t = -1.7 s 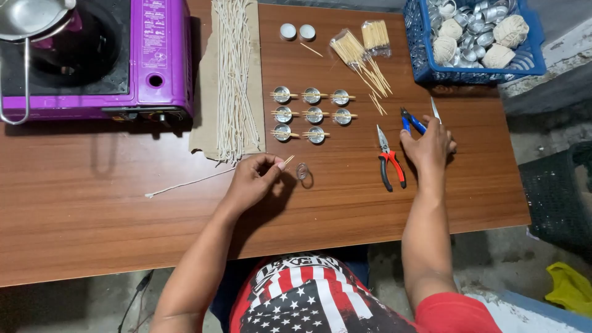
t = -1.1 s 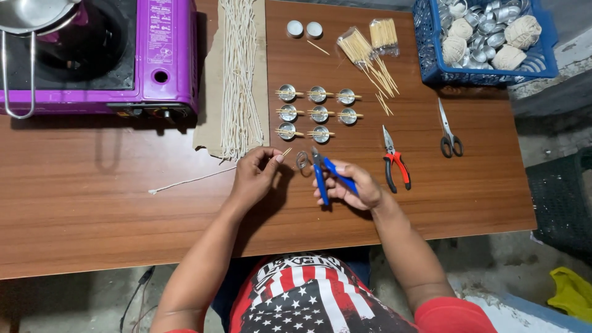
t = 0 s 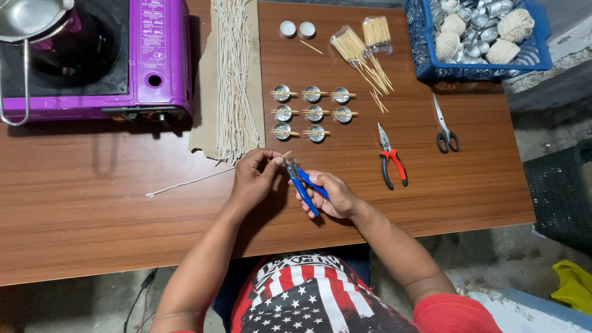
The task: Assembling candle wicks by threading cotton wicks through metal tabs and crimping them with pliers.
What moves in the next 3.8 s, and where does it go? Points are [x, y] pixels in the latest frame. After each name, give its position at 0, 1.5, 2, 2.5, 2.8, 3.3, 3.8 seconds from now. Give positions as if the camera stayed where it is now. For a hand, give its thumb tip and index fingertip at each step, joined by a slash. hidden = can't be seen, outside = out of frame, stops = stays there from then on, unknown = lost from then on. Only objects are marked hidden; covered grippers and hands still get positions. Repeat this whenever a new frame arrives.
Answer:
blue-handled wire cutters: [302, 184] [410, 126] stops
bound toothpick wick holder: [283, 156] [293, 164] [293, 170] [295, 168] stops
left hand: [284, 161]/[285, 159] [288, 169]/[288, 169] [289, 175]/[288, 171] [289, 170]/[289, 167] [290, 169]/[289, 168] [286, 170]/[285, 174] [283, 162]/[287, 166]
right hand: [311, 178]/[295, 183] [341, 147]/[337, 142] [305, 168]/[301, 167] [303, 164]/[301, 163] [299, 164]/[298, 163] [299, 164]/[299, 167] [303, 160]/[302, 161]

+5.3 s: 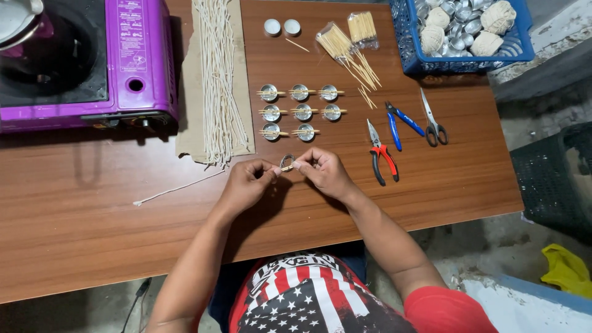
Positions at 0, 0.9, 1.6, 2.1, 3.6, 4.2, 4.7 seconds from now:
red and black needle-nose pliers: [380, 152] [380, 143] [292, 187] [295, 190] [295, 189] stops
bound toothpick wick holder: [287, 168] [277, 154] [273, 158] [275, 162] [273, 156] stops
left hand: [276, 172]/[280, 174] [268, 160]/[270, 161] [269, 162]/[266, 165] [268, 173]/[262, 172] [270, 163]/[270, 164] stops
right hand: [296, 165]/[295, 162] [378, 151]/[385, 159] [298, 189]/[306, 203] [303, 193]/[307, 205] [302, 197]/[311, 206] [298, 193]/[312, 200] [296, 192]/[305, 200]

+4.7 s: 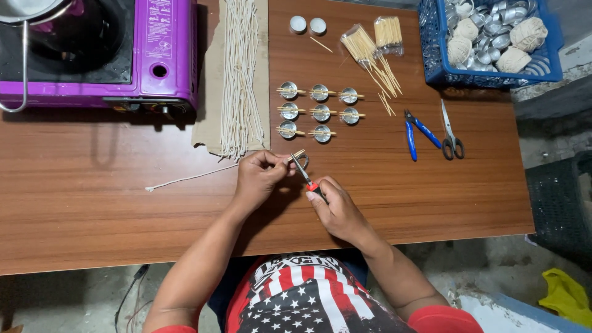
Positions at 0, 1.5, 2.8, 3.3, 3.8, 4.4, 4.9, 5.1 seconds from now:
right hand: [310, 193]/[319, 202] [316, 204]/[324, 205] stops

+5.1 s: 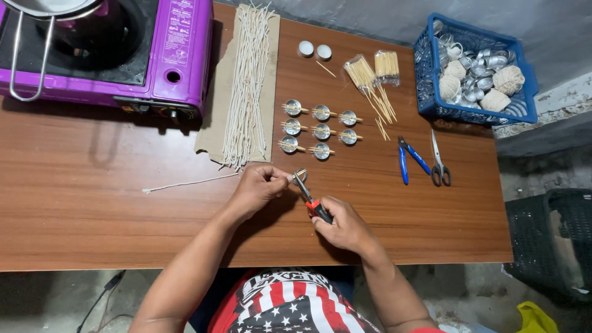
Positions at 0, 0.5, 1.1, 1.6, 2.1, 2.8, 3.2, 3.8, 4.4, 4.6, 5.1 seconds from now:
red and black needle-nose pliers: [313, 205] [313, 205] [312, 213] [313, 226] [306, 236] [299, 243] [298, 247] [300, 251] [391, 182] [417, 169] [417, 167]
bound toothpick wick holder: [296, 175] [297, 174] [297, 179] [294, 190] [290, 198] [281, 205] [280, 210] [285, 208] [278, 201] [280, 201] [280, 193]
left hand: [289, 180]/[291, 179] [289, 179]/[292, 177] [288, 186]/[291, 183] [287, 196]/[290, 194] [283, 204]/[284, 204] [273, 214]/[275, 212] [272, 220]/[276, 215] [277, 219]/[280, 214] [272, 211]/[272, 205] [273, 210]/[274, 204] [272, 203]/[275, 197]
right hand: [313, 219]/[321, 216] [317, 219]/[322, 218] [311, 233]/[320, 228] [315, 242]/[314, 240] [309, 254]/[313, 250] [302, 258]/[302, 254] [305, 264]/[303, 263] [302, 266]/[302, 262] [383, 192]/[394, 193] [401, 177]/[416, 181] [399, 175]/[415, 179]

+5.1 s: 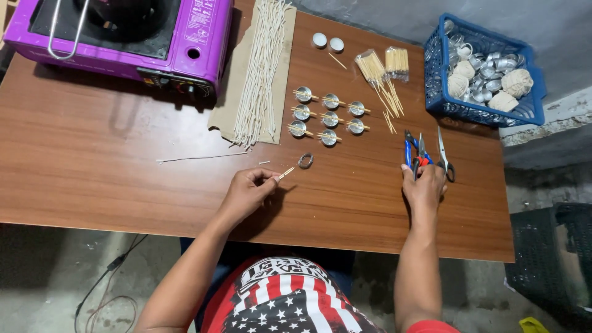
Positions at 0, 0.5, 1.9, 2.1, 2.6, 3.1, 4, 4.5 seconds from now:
bound toothpick wick holder: [285, 174] [290, 169] [303, 157] [314, 150] [314, 152] [315, 151] [308, 155] [308, 159]
short white wick piece: [265, 163] [265, 163] [265, 163] [265, 163] [264, 165] [266, 153] [298, 152] [299, 158]
left hand: [277, 182]/[280, 178] [279, 177]/[282, 170] [289, 153]/[291, 144] [243, 144]/[246, 137] [260, 167]/[258, 163] [264, 155]/[263, 154] [296, 151]/[296, 142] [297, 154]/[296, 144]
right hand: [403, 169]/[418, 174] [416, 161]/[430, 161] [312, 160]/[310, 154] [324, 153]/[320, 148] [323, 154]/[320, 148] [321, 154]/[319, 149] [315, 164]/[315, 156] [313, 166]/[313, 158]

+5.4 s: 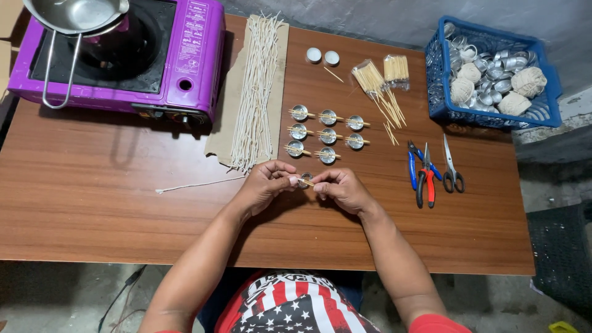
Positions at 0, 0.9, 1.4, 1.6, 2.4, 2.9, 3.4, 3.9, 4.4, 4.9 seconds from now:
left hand: [296, 180]/[295, 169] [297, 188]/[296, 176] [296, 188]/[295, 176] [297, 189]/[294, 178] [297, 186]/[294, 175] [298, 186]/[295, 175] [299, 187]/[293, 178] [298, 187]/[290, 179] stops

